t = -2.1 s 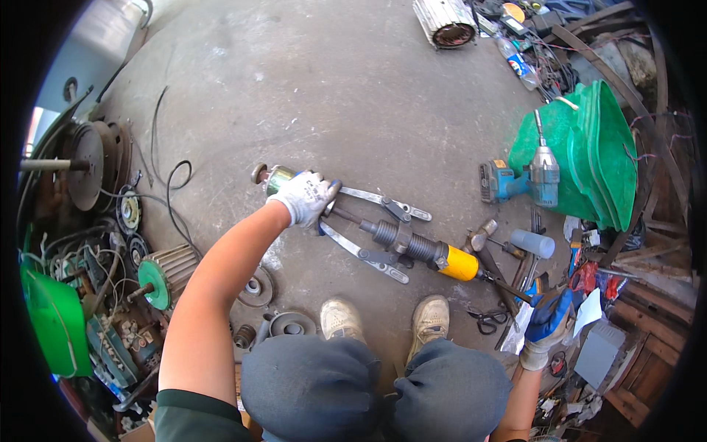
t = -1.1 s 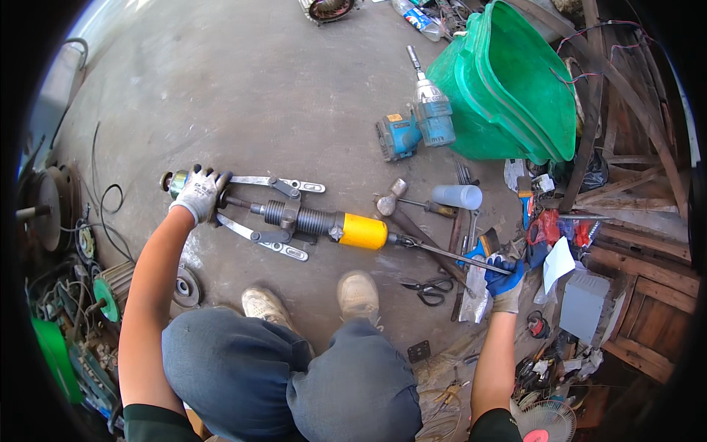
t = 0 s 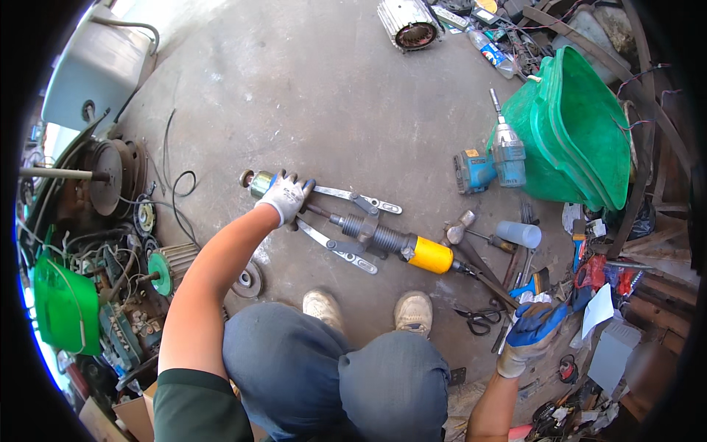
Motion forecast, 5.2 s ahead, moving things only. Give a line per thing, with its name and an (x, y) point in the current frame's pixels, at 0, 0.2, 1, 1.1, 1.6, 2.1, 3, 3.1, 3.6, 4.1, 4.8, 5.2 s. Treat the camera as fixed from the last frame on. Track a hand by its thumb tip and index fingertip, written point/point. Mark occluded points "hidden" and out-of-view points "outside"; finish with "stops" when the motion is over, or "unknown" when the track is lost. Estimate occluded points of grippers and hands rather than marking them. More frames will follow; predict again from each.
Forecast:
motor rotor with shaft and bearing: (265, 186) (277, 205) (277, 205) (277, 205) (277, 205) (277, 205) (243, 184) (251, 181) (264, 178) (284, 150) (301, 144) (306, 143)
thin steel pump handle rod: (498, 292) (513, 299) (502, 297) (503, 299) (502, 298) (486, 324) (486, 322) (493, 326) (492, 346) (470, 322) stops
left hand: (292, 228)/(310, 183) (389, 282)/(420, 220) (415, 259)/(423, 246) (419, 263)/(427, 249) (440, 285)/(451, 263) (404, 281)/(412, 272) (251, 175)/(231, 172) (260, 185)/(233, 162) (263, 186)/(254, 164) (288, 164)/(279, 136) (306, 157)/(300, 133) (313, 152)/(305, 135)
right hand: (540, 321)/(553, 305) (573, 359)/(564, 338) (541, 336)/(546, 332) (546, 337)/(555, 329) (560, 353)/(559, 363) (551, 355)/(549, 347) (537, 333)/(543, 319) (545, 337)/(554, 323) (519, 318)/(512, 320) (456, 248)/(458, 254) (443, 226)/(450, 217) (427, 229)/(433, 219)

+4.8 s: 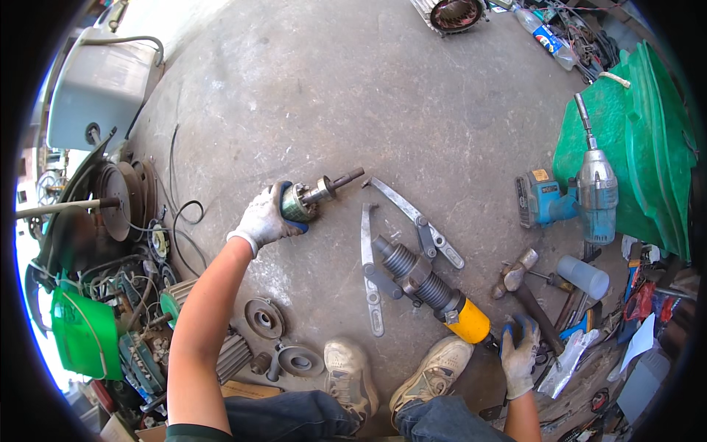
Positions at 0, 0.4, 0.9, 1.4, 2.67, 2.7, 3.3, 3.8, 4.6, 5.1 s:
motor rotor with shaft and bearing: (294, 203) (297, 201) (298, 264) (309, 306) (292, 300) (292, 298) (300, 300) (299, 299) (303, 295) (310, 295)
ball-peen hammer: (530, 302) (530, 302) (530, 302) (524, 297) (376, 302) (394, 307) (447, 342) (373, 327) (337, 334) (338, 346)
left hand: (301, 230)/(289, 185) (311, 222)/(297, 191) (298, 324)/(267, 291) (355, 398)/(324, 368) (225, 383)/(205, 361) (225, 381)/(206, 359) (230, 387)/(206, 359) (229, 393)/(203, 368) (243, 394)/(225, 368) (239, 388)/(222, 365)
right hand: (507, 332)/(519, 317) (485, 331)/(494, 314) (478, 381)/(487, 368) (567, 392)/(580, 378) outside/(200, 434) outside/(190, 439) outside outside (255, 435)/(256, 419) outside/(245, 433)

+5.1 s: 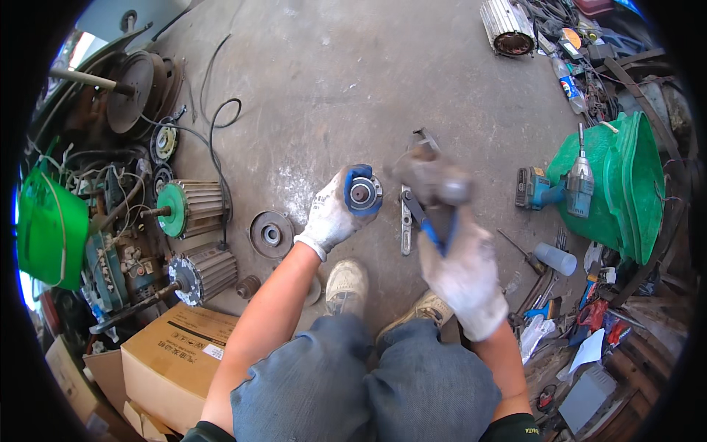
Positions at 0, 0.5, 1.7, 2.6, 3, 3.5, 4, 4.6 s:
ball-peen hammer: (439, 202) (538, 291) (544, 354) hidden hidden hidden (545, 348) (534, 274)
short steel pipe: (265, 289) (265, 289) (265, 289) (265, 289) (264, 302) (300, 169) (350, 167) (366, 167)
left hand: (374, 204)/(363, 173) (429, 231)/(403, 177) (539, 364)/(538, 347) (245, 379)/(230, 368) (238, 375)/(235, 366) outside/(191, 421) (307, 366)/(281, 315) (313, 330)/(308, 309)
right hand: (431, 236)/(451, 207) (550, 309)/(557, 292) (538, 428)/(537, 428) (440, 432)/(453, 421) outside outside (464, 441)/(486, 420) outside

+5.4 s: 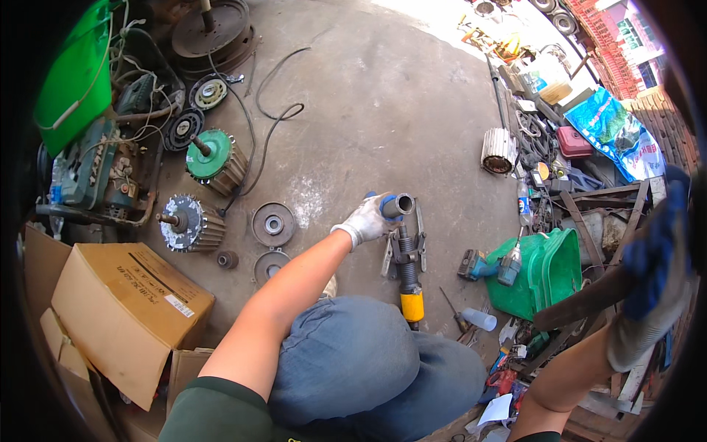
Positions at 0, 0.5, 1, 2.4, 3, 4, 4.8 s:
motor rotor with shaft and bearing: hidden hidden hidden (360, 208) (367, 224) (381, 241) (378, 262)
yellow hydraulic gear puller: (407, 269) (407, 269) (407, 269) (407, 269) (411, 254) (451, 243) (451, 243)
ball-peen hammer: (602, 293) (515, 216) (482, 300) hidden hidden (415, 374) (415, 374)
short steel pipe: (397, 207) (389, 210) (388, 203) (269, 273) stops
left hand: (400, 222)/(397, 204) (399, 216)/(394, 203) (427, 206)/(422, 198) (440, 218)/(428, 190) (448, 196)/(441, 185) (456, 261)/(464, 243) (456, 258)/(452, 242)
right hand: (624, 240)/(628, 208) (503, 222)/(511, 207) (484, 276)/(485, 274) (471, 293)/(477, 292) (451, 227)/(458, 223) (511, 318)/(511, 317) (470, 343)/(469, 346)

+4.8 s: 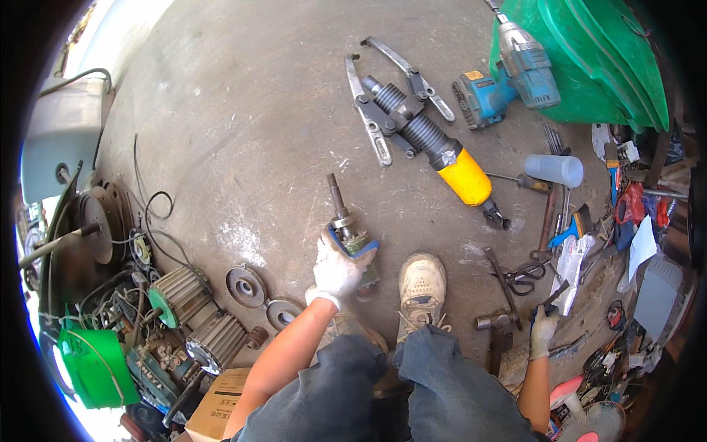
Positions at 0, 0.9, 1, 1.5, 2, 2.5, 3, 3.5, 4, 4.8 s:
motor rotor with shaft and bearing: (353, 250) (302, 242) (302, 243) (309, 252) (314, 254) (312, 255) (309, 255) (301, 254) (307, 261) (313, 261)
flat metal scraper blade: (555, 295) (290, 223) (288, 223) (288, 234) (294, 235) (296, 234) (305, 230) (285, 233) (282, 236) (287, 244)
left hand: (370, 250)/(338, 228) (313, 241)/(281, 219) (314, 243)/(282, 221) (318, 251)/(285, 228) (324, 254)/(290, 230) (318, 248)/(291, 228) (313, 249)/(284, 225) (311, 249)/(278, 230) (314, 253)/(283, 233) (320, 254)/(286, 234)
right hand: (541, 308)/(544, 309) (297, 246)/(309, 238) (293, 249)/(304, 237) (295, 261)/(305, 249) (300, 258)/(311, 246) (302, 254)/(315, 248) (314, 250)/(322, 235) (293, 257)/(302, 249) (290, 265)/(300, 256) (296, 269)/(307, 262)

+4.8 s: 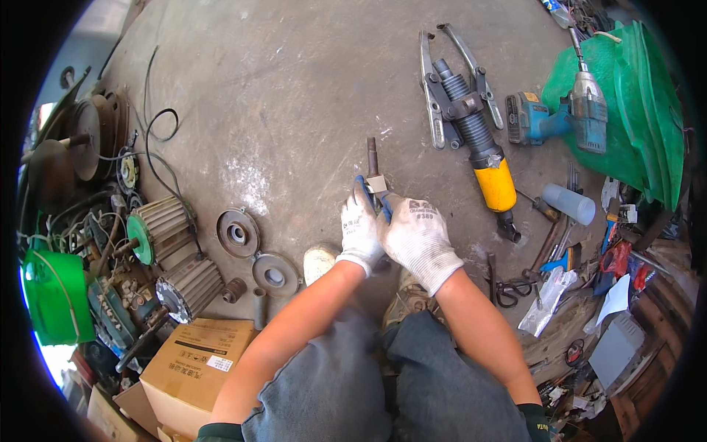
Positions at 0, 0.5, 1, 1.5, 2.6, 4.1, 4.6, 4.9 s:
motor rotor with shaft and bearing: (380, 215) (385, 213) (385, 214) (400, 223) (409, 224) (415, 221) (383, 220) (376, 213)
flat metal scraper blade: (378, 187) (387, 181) (388, 190) (417, 203) (413, 203) (430, 200) (389, 201) (375, 182)
left hand: (391, 209)/(356, 178) (393, 210)/(364, 176) (394, 214)/(366, 180) (413, 225)/(382, 188) (417, 219)/(392, 186) (426, 227)/(397, 195) (393, 224)/(358, 192) (387, 213)/(354, 184)
right hand: (385, 217)/(392, 213) (391, 213)/(399, 210) (396, 213)/(401, 210) (419, 217)/(425, 214) (418, 228)/(424, 223) (440, 225)/(442, 212) (398, 225)/(405, 213) (379, 212)/(385, 209)

